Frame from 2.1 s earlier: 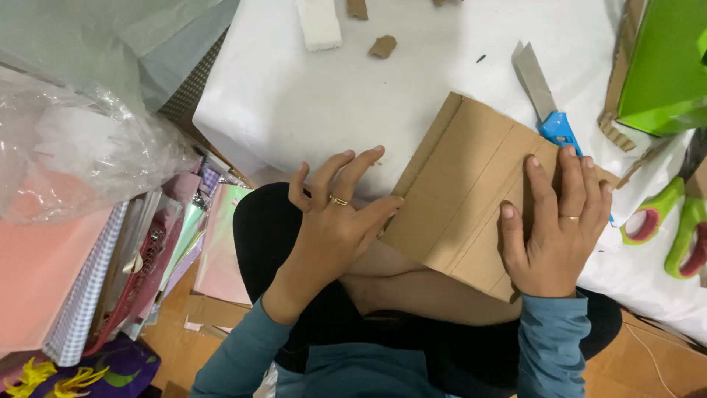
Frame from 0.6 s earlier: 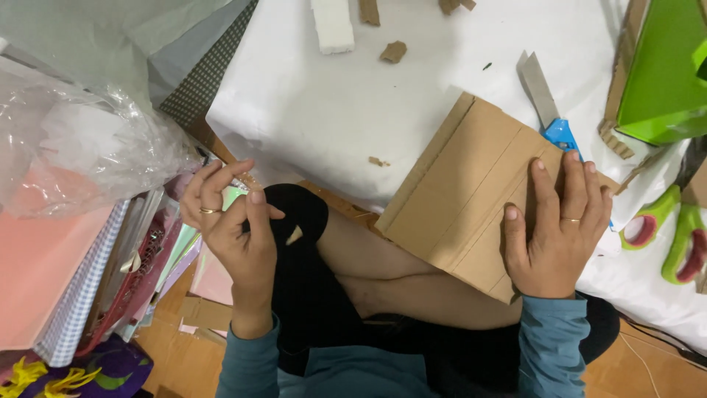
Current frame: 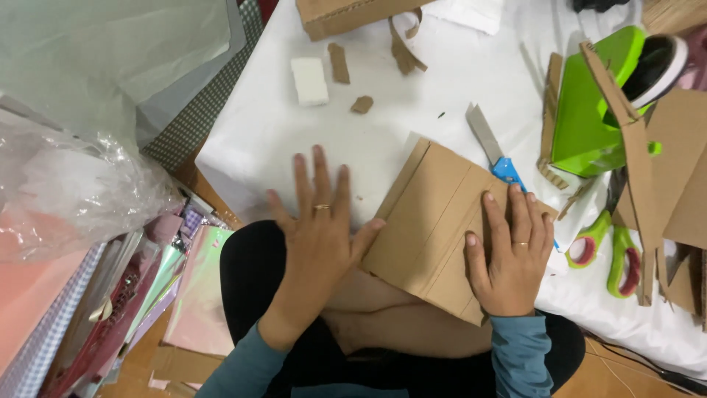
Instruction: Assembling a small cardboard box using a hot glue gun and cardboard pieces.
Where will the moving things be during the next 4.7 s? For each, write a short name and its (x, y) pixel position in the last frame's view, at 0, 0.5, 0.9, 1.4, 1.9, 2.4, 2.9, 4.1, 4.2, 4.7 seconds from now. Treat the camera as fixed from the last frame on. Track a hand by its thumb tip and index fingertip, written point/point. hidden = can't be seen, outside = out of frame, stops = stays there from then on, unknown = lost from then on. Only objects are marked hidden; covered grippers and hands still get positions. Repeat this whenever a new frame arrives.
creased cardboard sheet: (447, 230) (452, 233) (448, 235) (447, 235) (459, 243) (447, 265) outside outside outside outside
left hand: (385, 221)/(345, 164) (397, 222)/(380, 154) (357, 125)/(349, 72) (314, 225)/(323, 189) (387, 251)/(376, 233) (365, 294)/(366, 287) outside outside outside outside
right hand: (472, 232)/(487, 197) (476, 234)/(490, 196) (478, 234)/(491, 197) (477, 236)/(493, 199) (537, 267)/(550, 244) (543, 318)/(538, 279) outside outside outside outside

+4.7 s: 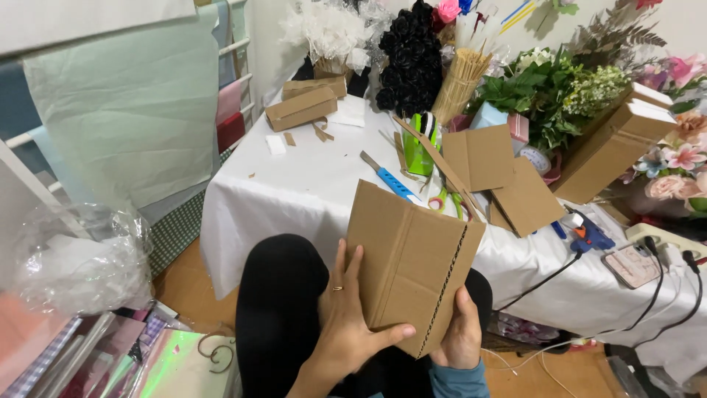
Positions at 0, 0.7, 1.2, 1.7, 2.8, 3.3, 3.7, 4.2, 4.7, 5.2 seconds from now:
creased cardboard sheet: (411, 265) (413, 294) (414, 299) (401, 312) (415, 351) (410, 339) (395, 339) (398, 351) (403, 319) (391, 324)
left hand: (412, 332)/(356, 249) (410, 354)/(378, 278) (380, 356)/(397, 305) (406, 357)/(374, 291) (401, 387)/(398, 319) (399, 385)/(384, 316) (351, 327)/(365, 297) (363, 316)/(384, 296) (401, 344)/(382, 284) (384, 335)/(367, 292)
right hand: (464, 289)/(439, 265) (438, 296)/(416, 281) (446, 314)/(453, 315) (426, 333)/(421, 322) (434, 329)/(430, 311) (461, 320)/(453, 309) (480, 334)/(442, 297) (449, 317)/(399, 317) (418, 296)/(413, 290) (539, 309)/(520, 301)

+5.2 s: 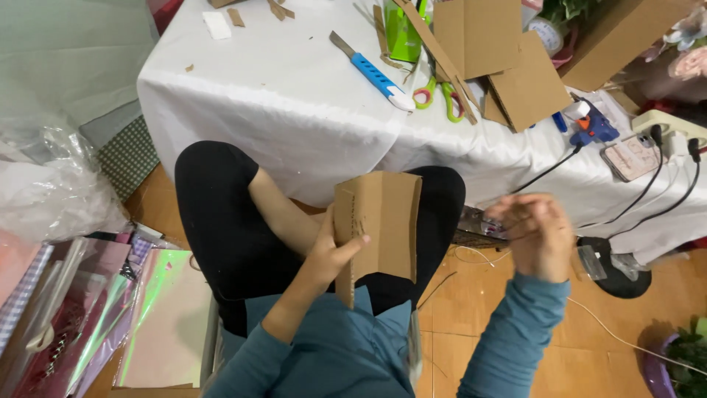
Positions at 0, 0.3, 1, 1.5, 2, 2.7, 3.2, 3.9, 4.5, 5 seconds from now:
creased cardboard sheet: (378, 230) (376, 238) (380, 228) (376, 224) (328, 215) (330, 220) (334, 222) (386, 208) (427, 212) (346, 209)
blue hot glue gun: (594, 126) (594, 126) (651, 102) (658, 88) (478, 54) (512, 79) (518, 85) (502, 98) (476, 131) (435, 223)
left hand: (371, 241)/(351, 198) (351, 225)/(351, 202) (353, 214)/(350, 192) (348, 207)/(344, 186) (296, 198)/(285, 187) (306, 207)/(302, 185) (307, 209)/(306, 187) (354, 185)/(360, 161) (390, 194)/(396, 151) (299, 221)/(286, 180)
right hand: (541, 205)/(520, 198) (608, 177)/(605, 171) (605, 123)/(616, 130) (597, 132)/(607, 125) (464, 90)/(467, 88) (485, 95)/(505, 94) (495, 107)/(516, 100) (475, 117)/(494, 102) (472, 161)/(481, 146) (435, 240)/(437, 224)

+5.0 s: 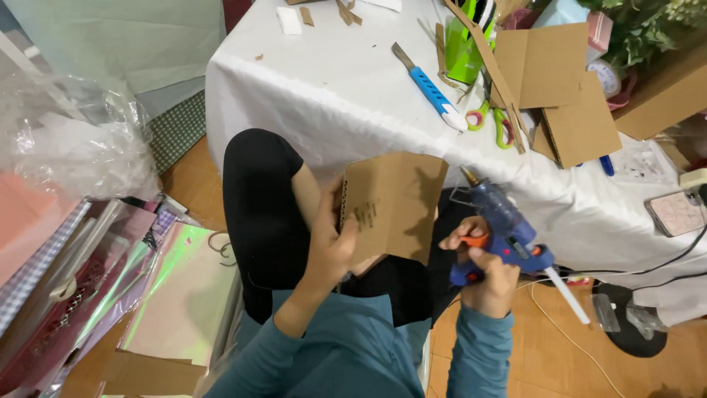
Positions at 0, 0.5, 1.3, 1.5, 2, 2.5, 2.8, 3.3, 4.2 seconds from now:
creased cardboard sheet: (392, 208) (387, 226) (421, 208) (420, 210) (333, 206) (388, 213) stops
blue hot glue gun: (503, 230) (471, 235) (433, 266) (435, 264) (499, 247) (456, 246) (448, 244) (452, 243) (470, 242)
left hand: (347, 212)/(339, 172) (356, 235)/(358, 217) (367, 240)/(374, 191) (363, 240)/(371, 190) (293, 189)/(291, 181) (342, 241)/(352, 197) (346, 239)/(357, 199) (346, 244)/(358, 200) (342, 244)/(352, 200)
right hand: (472, 253)/(475, 238) (438, 249)/(443, 240) (410, 286)/(409, 280) (414, 285)/(410, 277) (469, 264)/(470, 253) (427, 267)/(425, 258) (420, 261)/(416, 258) (425, 260)/(428, 261) (437, 259)/(440, 263)

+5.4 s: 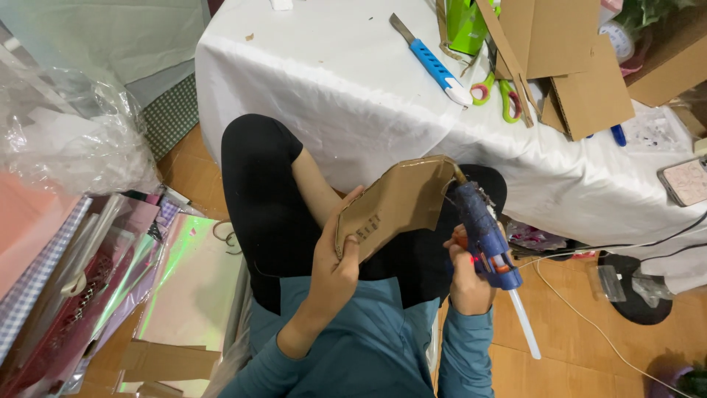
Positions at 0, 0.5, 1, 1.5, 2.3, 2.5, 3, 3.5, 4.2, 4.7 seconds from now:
creased cardboard sheet: (398, 202) (404, 204) (406, 202) (398, 203) (389, 214) (392, 215) (394, 213) (398, 209) (405, 208) (406, 202)
blue hot glue gun: (484, 232) (424, 250) (420, 249) (435, 239) (445, 234) (450, 232) (455, 230) (423, 265) (424, 254) (426, 245)
left hand: (347, 234)/(355, 184) (356, 229)/(357, 184) (356, 228)/(358, 181) (359, 226)/(361, 184) (356, 238)/(362, 196) (356, 233)/(361, 185) (355, 234)/(361, 185) (364, 225)/(373, 186) (372, 229)/(374, 188) (366, 228)/(369, 182)
right hand: (457, 242)/(460, 238) (404, 270)/(402, 268) (399, 270)/(402, 272) (408, 261)/(417, 266) (417, 253)/(417, 257) (422, 252)/(426, 255) (430, 251)/(429, 255) (403, 283)/(404, 275) (401, 275)/(407, 272) (406, 267)/(414, 266)

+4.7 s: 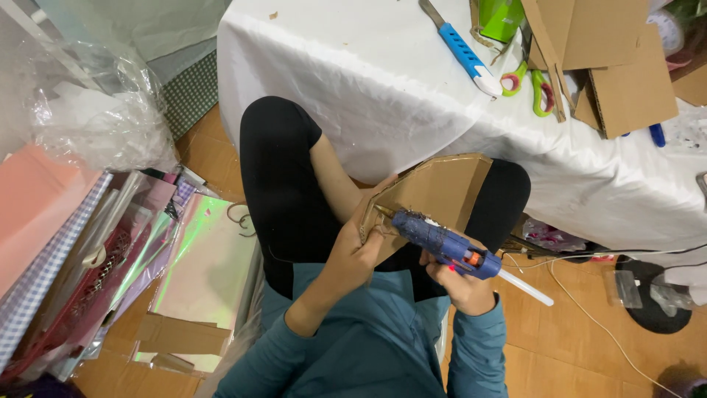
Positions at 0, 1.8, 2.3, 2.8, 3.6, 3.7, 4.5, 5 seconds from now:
creased cardboard sheet: (429, 199) (273, 90) (295, 111) (283, 68) outside outside outside outside
white foam block: hidden outside outside outside (421, 27) (428, 28) (447, 28) (458, 15)
left hand: (385, 223)/(392, 175) (236, 108)/(230, 96) (259, 120)/(252, 102) (258, 103)/(232, 84) (372, 31)/(366, 0) (377, 34)/(377, 0) (399, 29)/outside (419, 46)/(419, 20)

